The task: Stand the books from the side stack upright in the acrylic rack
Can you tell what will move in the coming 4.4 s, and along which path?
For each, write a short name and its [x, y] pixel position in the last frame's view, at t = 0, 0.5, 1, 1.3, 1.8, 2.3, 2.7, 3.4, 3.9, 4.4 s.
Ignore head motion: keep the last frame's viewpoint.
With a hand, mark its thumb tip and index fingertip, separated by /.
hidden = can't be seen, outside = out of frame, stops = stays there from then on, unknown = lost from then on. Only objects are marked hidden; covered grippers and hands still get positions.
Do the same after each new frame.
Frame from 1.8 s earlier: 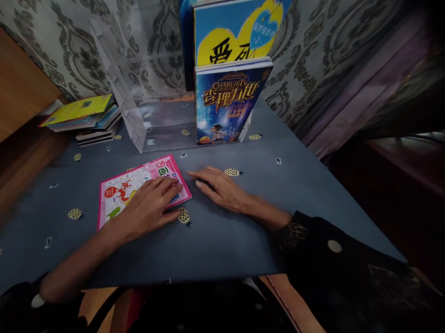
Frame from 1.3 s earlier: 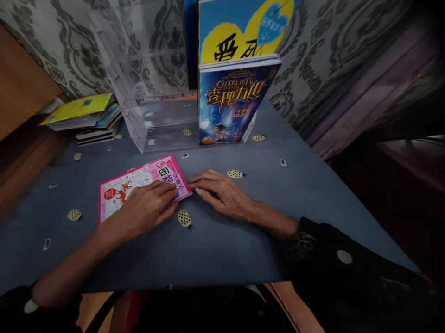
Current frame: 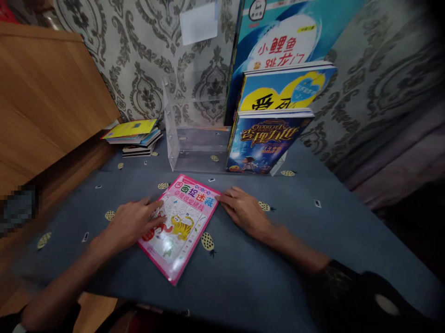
pink picture book with tiger and fox: [179, 222] [182, 217] [184, 207] stops
left hand: [162, 216]/[162, 206] [169, 212]/[164, 207] [172, 199]/[169, 197] [200, 248]/[208, 229] [201, 247]/[210, 236] [202, 247]/[208, 235] [209, 197]/[213, 186] [186, 187]/[193, 180] [176, 185]/[178, 178] [176, 186]/[177, 177]
right hand: [220, 201]/[214, 204] [207, 194]/[207, 188] [208, 187]/[208, 182] [208, 190]/[208, 181] [209, 217]/[205, 207] [213, 247]/[205, 244] [211, 250]/[203, 247] [199, 191]/[196, 181] [196, 201]/[206, 180] [194, 243]/[201, 208]

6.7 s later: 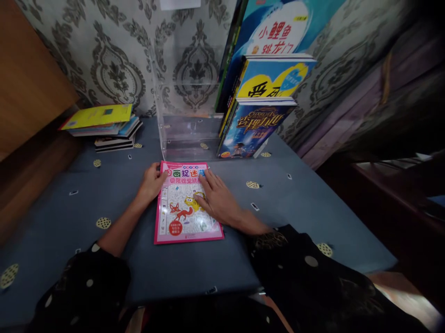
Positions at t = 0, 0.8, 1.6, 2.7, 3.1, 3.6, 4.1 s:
left hand: [169, 172]/[166, 165] [182, 174]/[185, 167] [197, 174]/[211, 164] [199, 176]/[210, 172] [205, 202]/[220, 198] [204, 242]/[226, 237] [202, 244]/[223, 235]
right hand: [193, 196]/[198, 176] [206, 202]/[202, 181] [207, 202]/[203, 180] [209, 169]/[202, 160] [205, 175]/[202, 162] [203, 178]/[201, 163] [211, 221]/[203, 196]

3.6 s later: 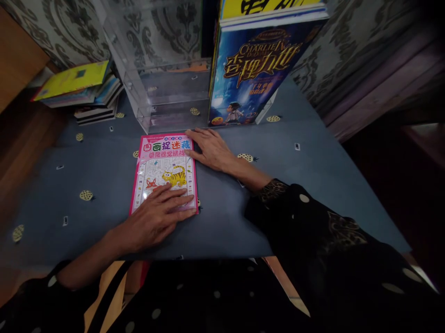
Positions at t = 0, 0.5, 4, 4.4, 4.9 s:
pink picture book with tiger and fox: [165, 172] [165, 172] outside outside outside
right hand: [184, 151]/[184, 134] [187, 196]/[181, 171] unknown

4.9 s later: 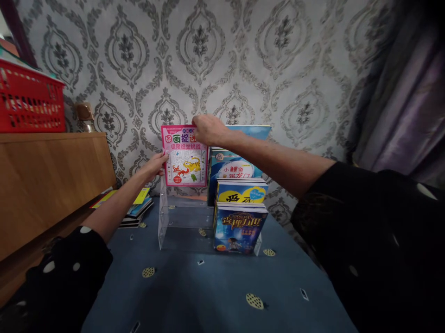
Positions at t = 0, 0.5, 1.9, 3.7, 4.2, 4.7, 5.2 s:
yellow book with red edge: [125, 196] [125, 196] [125, 196] [125, 197] [123, 199] [113, 241] [114, 253]
left hand: [173, 156]/[171, 159] [170, 156]/[170, 159] [168, 151]/[170, 157] [148, 199]/[147, 192] [137, 212]/[136, 206] [87, 276]/[92, 262] [105, 249]/[94, 244]
right hand: [198, 131]/[193, 129] [195, 135]/[191, 133] [198, 246]/[186, 240] [191, 290]/[183, 283] [191, 289]/[183, 283] [188, 288]/[180, 285] [186, 289]/[179, 288]

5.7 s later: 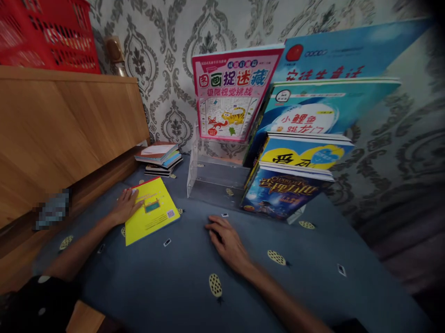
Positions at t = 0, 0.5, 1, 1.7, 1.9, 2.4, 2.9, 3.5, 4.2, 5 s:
yellow book with red edge: [149, 208] [161, 249] [190, 255] [192, 252] [193, 252] [193, 251] [193, 251] [190, 249] stops
left hand: [141, 202]/[137, 192] [157, 233]/[160, 212] [185, 232]/[186, 212] [206, 230]/[209, 211] [215, 230]/[221, 214] [218, 228]/[226, 215] [219, 227]/[225, 216] [217, 226]/[227, 218] [216, 225]/[223, 223] [213, 252]/[226, 244]
right hand: [211, 231]/[204, 229] [211, 233]/[203, 229] [227, 241]/[218, 231] [224, 243]/[216, 231] [225, 243]/[215, 231] [225, 242]/[215, 230] [224, 244]/[214, 234] [222, 246]/[214, 238] [226, 223]/[217, 216] [224, 223]/[217, 216]

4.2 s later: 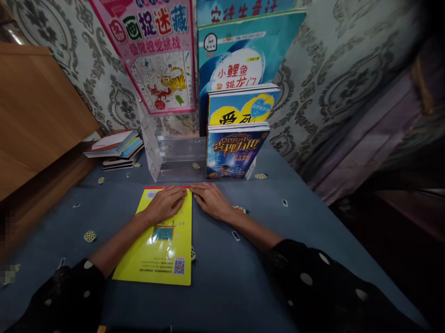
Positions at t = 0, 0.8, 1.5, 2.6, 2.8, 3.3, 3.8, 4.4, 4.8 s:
left hand: [184, 199]/[190, 196] [183, 224]/[195, 214] [175, 285]/[196, 273] [156, 202]/[157, 190] [156, 203]/[156, 190] [157, 202]/[156, 189] [158, 203]/[161, 190] [157, 202]/[164, 191] [155, 199]/[164, 191]
right hand: [194, 195]/[185, 191] [192, 195]/[186, 192] [192, 196]/[186, 192] [190, 197]/[185, 191] [166, 207]/[162, 200] [174, 207]/[176, 190] [173, 208]/[175, 190] [172, 218]/[166, 203] [140, 246]/[134, 229]

